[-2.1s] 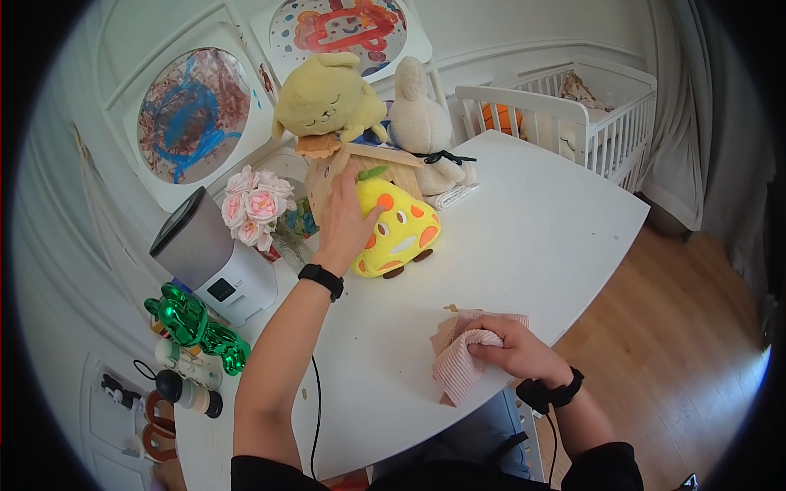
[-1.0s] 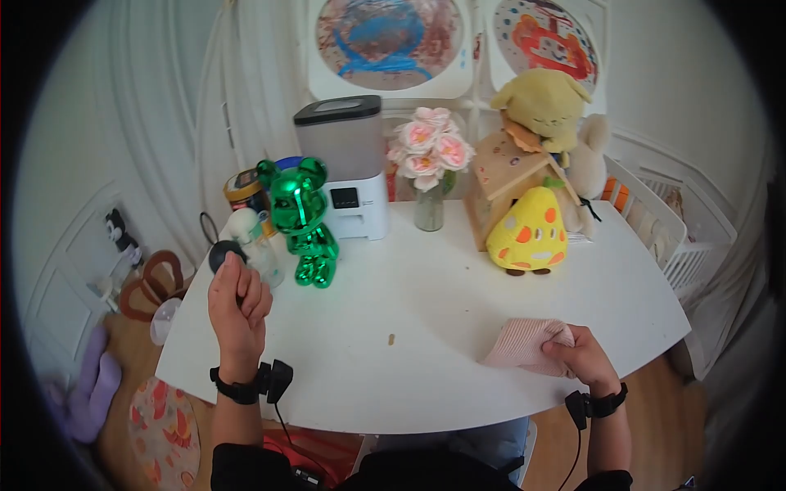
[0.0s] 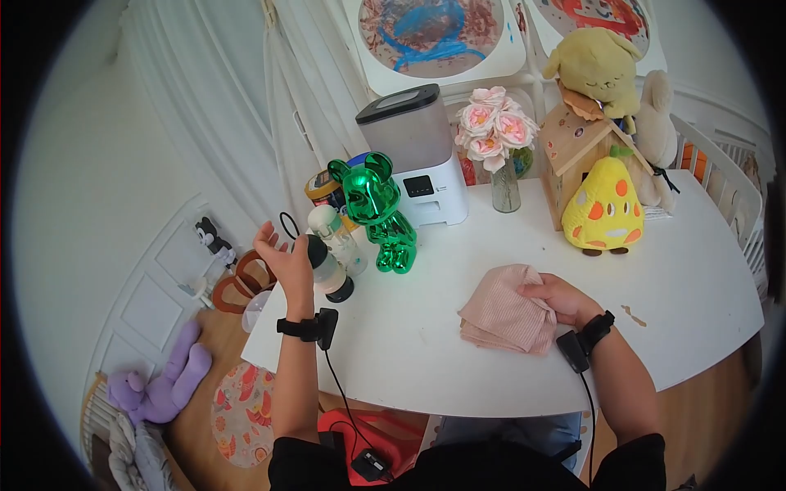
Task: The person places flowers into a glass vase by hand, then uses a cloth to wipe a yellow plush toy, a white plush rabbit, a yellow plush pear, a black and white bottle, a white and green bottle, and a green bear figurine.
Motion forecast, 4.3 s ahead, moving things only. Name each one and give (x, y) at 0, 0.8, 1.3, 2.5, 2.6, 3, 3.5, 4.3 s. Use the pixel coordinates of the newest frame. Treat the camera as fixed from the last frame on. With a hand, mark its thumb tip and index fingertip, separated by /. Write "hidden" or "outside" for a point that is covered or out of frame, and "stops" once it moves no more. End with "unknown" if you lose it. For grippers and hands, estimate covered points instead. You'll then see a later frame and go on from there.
pink textured cloth: (506, 309) (509, 310) (484, 252) (485, 265) (489, 262) (476, 266) (490, 249) (499, 252)
black and white bottle with loop cap: (327, 269) (330, 282) (459, 224) (494, 302) (491, 299) (495, 302) (499, 305) (499, 290)
left hand: (303, 235)/(271, 223) (322, 263)/(294, 251) (493, 276)/(464, 234) (510, 322)/(500, 259) (510, 320)/(499, 259) (508, 323)/(494, 258) (517, 308)/(495, 255) (514, 313)/(500, 257)
right hand: (518, 289)/(507, 284) (518, 286)/(505, 283) (510, 316)/(502, 253) (470, 270)/(482, 256) (472, 263)/(479, 258) (472, 290)/(494, 244) (471, 249)/(483, 242) (486, 245)/(488, 240)

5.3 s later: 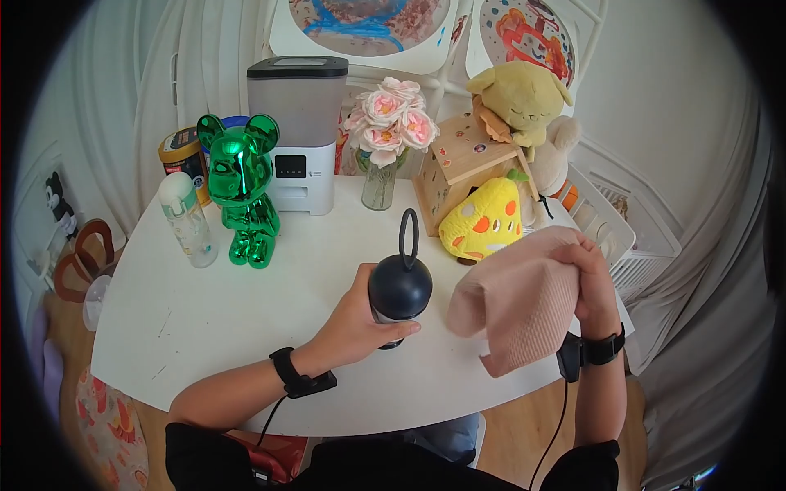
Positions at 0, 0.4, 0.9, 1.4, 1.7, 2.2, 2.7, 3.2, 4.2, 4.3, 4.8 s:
pink textured cloth: (518, 298) (401, 280) (373, 283) (376, 292) (377, 287) (368, 292) (382, 273) (368, 290) (447, 207) (485, 197) (402, 256)
black and white bottle with loop cap: (397, 301) hidden hidden hidden hidden hidden hidden hidden (382, 285) (396, 294) (394, 292)
left hand: (418, 326)/(395, 277) (391, 306)/(397, 271) unknown
right hand: (555, 250)/(549, 240) (396, 318)/(385, 272) (379, 279)/(386, 251) (382, 253)/(382, 249) (386, 282)/(382, 257) (375, 282)/(405, 234) (392, 244)/(383, 224) (375, 282)/(400, 231) (506, 153)/(496, 137) (552, 144)/(533, 125) (418, 264)/(472, 188)

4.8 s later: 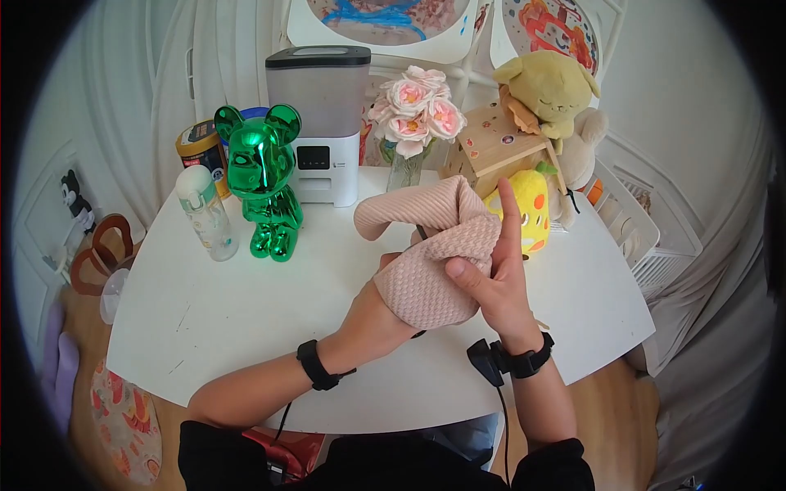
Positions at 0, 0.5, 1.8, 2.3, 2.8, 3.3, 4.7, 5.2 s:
pink textured cloth: (432, 252) (483, 241) (488, 239) (438, 275) (414, 277) (416, 272) (433, 290) (429, 277)
black and white bottle with loop cap: (422, 288) (420, 286) (422, 278) (406, 280) (414, 258) (418, 267) (409, 277) (394, 270)
left hand: (441, 311)/(416, 257) (441, 314)/(412, 263) (436, 310)/(408, 258) (434, 314)/(409, 253) (438, 311)/(417, 248) (432, 311)/(418, 254) (428, 315)/(416, 250) (415, 294)/(398, 245)
right hand: (450, 261)/(504, 181) (504, 271)/(540, 175) (550, 234)/(487, 214) (449, 303)/(434, 259) (405, 251)/(407, 251) (397, 277)/(445, 224) (431, 270)/(418, 251) (427, 258)/(411, 217)

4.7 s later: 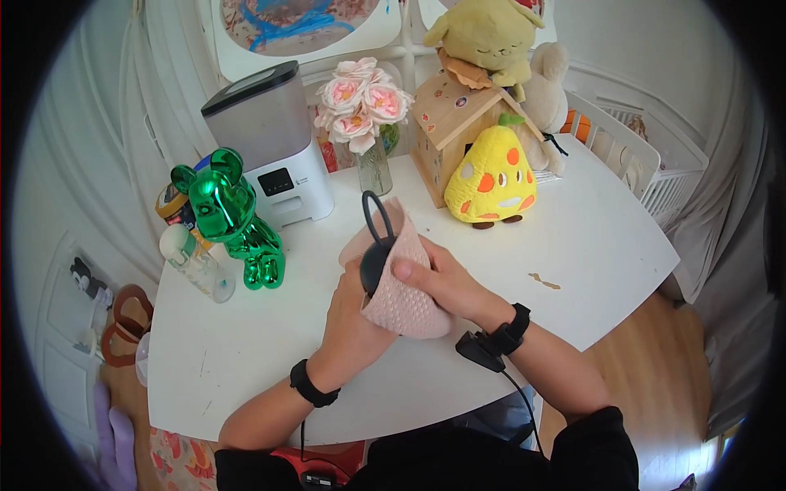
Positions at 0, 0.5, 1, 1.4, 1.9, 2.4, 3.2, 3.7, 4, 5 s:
pink textured cloth: (403, 285) (376, 279) (405, 300) (398, 354) (379, 307) (355, 321) (358, 313) (364, 341) (374, 338) (372, 347)
black and white bottle with loop cap: (381, 276) (355, 275) (374, 270) (361, 303) (347, 287) (327, 281) (315, 284) (329, 300) (339, 301) (337, 281)
left hand: (413, 309)/(379, 248) (379, 295)/(357, 249) (352, 259)/(372, 235) (383, 316)/(364, 240) (374, 293)/(357, 249) (295, 231)/(314, 230) (278, 227)/(297, 227) (306, 243)/(316, 233) (307, 247)/(320, 237) (332, 254)/(316, 232)
right hand: (390, 267)/(381, 248) (355, 264)/(349, 220) (380, 317)/(391, 231) (376, 362)/(344, 284) (357, 342)/(340, 269) (373, 368)/(346, 317) (360, 361)/(349, 293) (349, 358)/(361, 271) (352, 348)/(374, 275) (349, 315)/(361, 267)

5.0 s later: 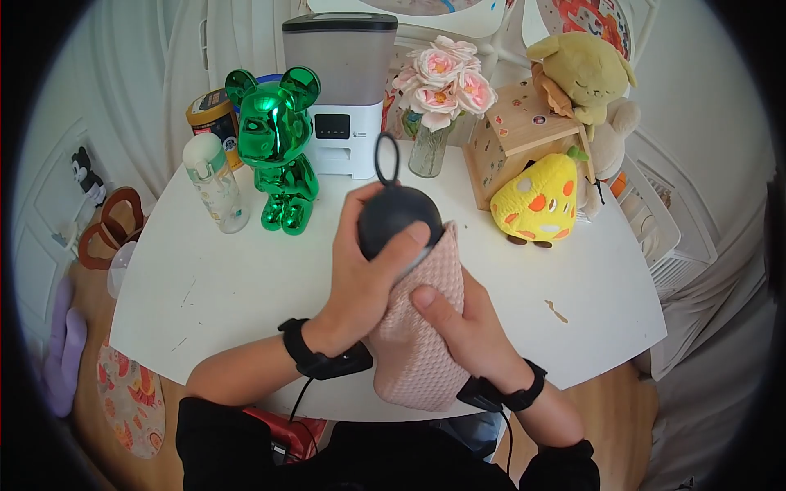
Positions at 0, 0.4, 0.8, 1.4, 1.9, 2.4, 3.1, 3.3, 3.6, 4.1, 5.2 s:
pink textured cloth: (418, 331) (394, 324) (396, 313) (396, 307) (403, 314) (392, 312) (404, 313) (414, 308) (400, 310) (412, 308) (412, 319)
black and white bottle with loop cap: (404, 252) (382, 246) (396, 245) (392, 241) (387, 251) (366, 237) (361, 235) (391, 246) (361, 230) (409, 245) (380, 254)
left hand: (416, 222)/(391, 192) (373, 182)/(363, 165) (411, 227)/(401, 199) (395, 222)/(397, 205) (376, 200)/(381, 191) (351, 171)/(369, 182) (338, 165)/(358, 173) (369, 200)/(381, 192) (336, 162)/(359, 174) (405, 221)/(403, 199) (332, 181)/(380, 171)
right hand: (412, 293)/(422, 244) (386, 311)/(399, 248) (410, 259)/(398, 238) (406, 253)/(390, 234) (397, 283)/(385, 247) (386, 301)/(379, 249) (399, 296)/(380, 247) (427, 270)/(386, 252) (401, 293)/(375, 255) (432, 259)/(396, 245) (403, 328)/(372, 279)

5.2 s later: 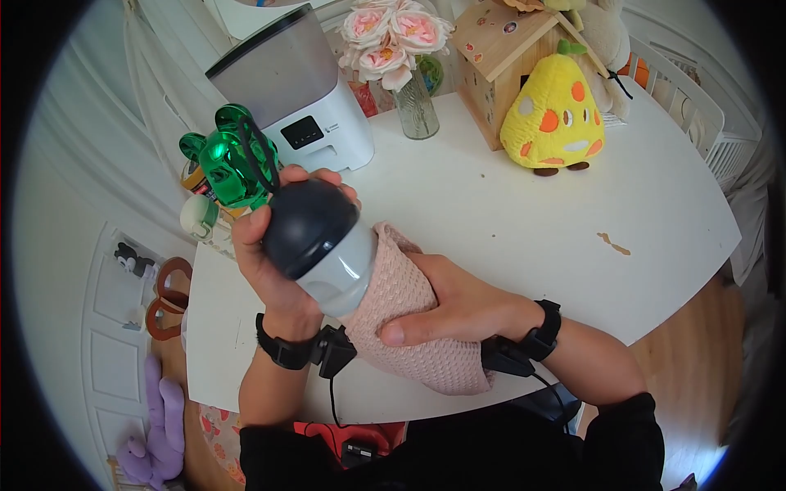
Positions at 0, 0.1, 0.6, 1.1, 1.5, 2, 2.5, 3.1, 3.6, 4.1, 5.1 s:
pink textured cloth: (405, 319) (414, 322) (411, 295) (378, 279) (402, 279) (379, 293) (368, 277) (378, 287) (410, 292) (412, 245) (420, 236)
black and white bottle with loop cap: (334, 264) (355, 274) (374, 244) (320, 226) (374, 223) (349, 236) (307, 229) (311, 227) (378, 229) (358, 174) (373, 188)
left hand: (248, 215)/(301, 176) (275, 237)/(340, 192) (378, 215)/(379, 192) (257, 178)/(285, 161) (343, 194)/(358, 170) (343, 193)/(375, 198) (243, 170)/(267, 166) (245, 157)/(262, 164) (345, 153)/(370, 174) (281, 120)/(333, 115) (342, 153)/(376, 130)
right hand: (380, 339)/(361, 281) (384, 338)/(366, 274) (374, 298)/(376, 218) (375, 319)/(366, 255) (376, 271)/(375, 222) (368, 312)/(363, 248) (378, 317)/(360, 254) (381, 330)/(362, 245) (411, 279)/(381, 237) (404, 279)/(406, 200) (415, 270)/(408, 200)

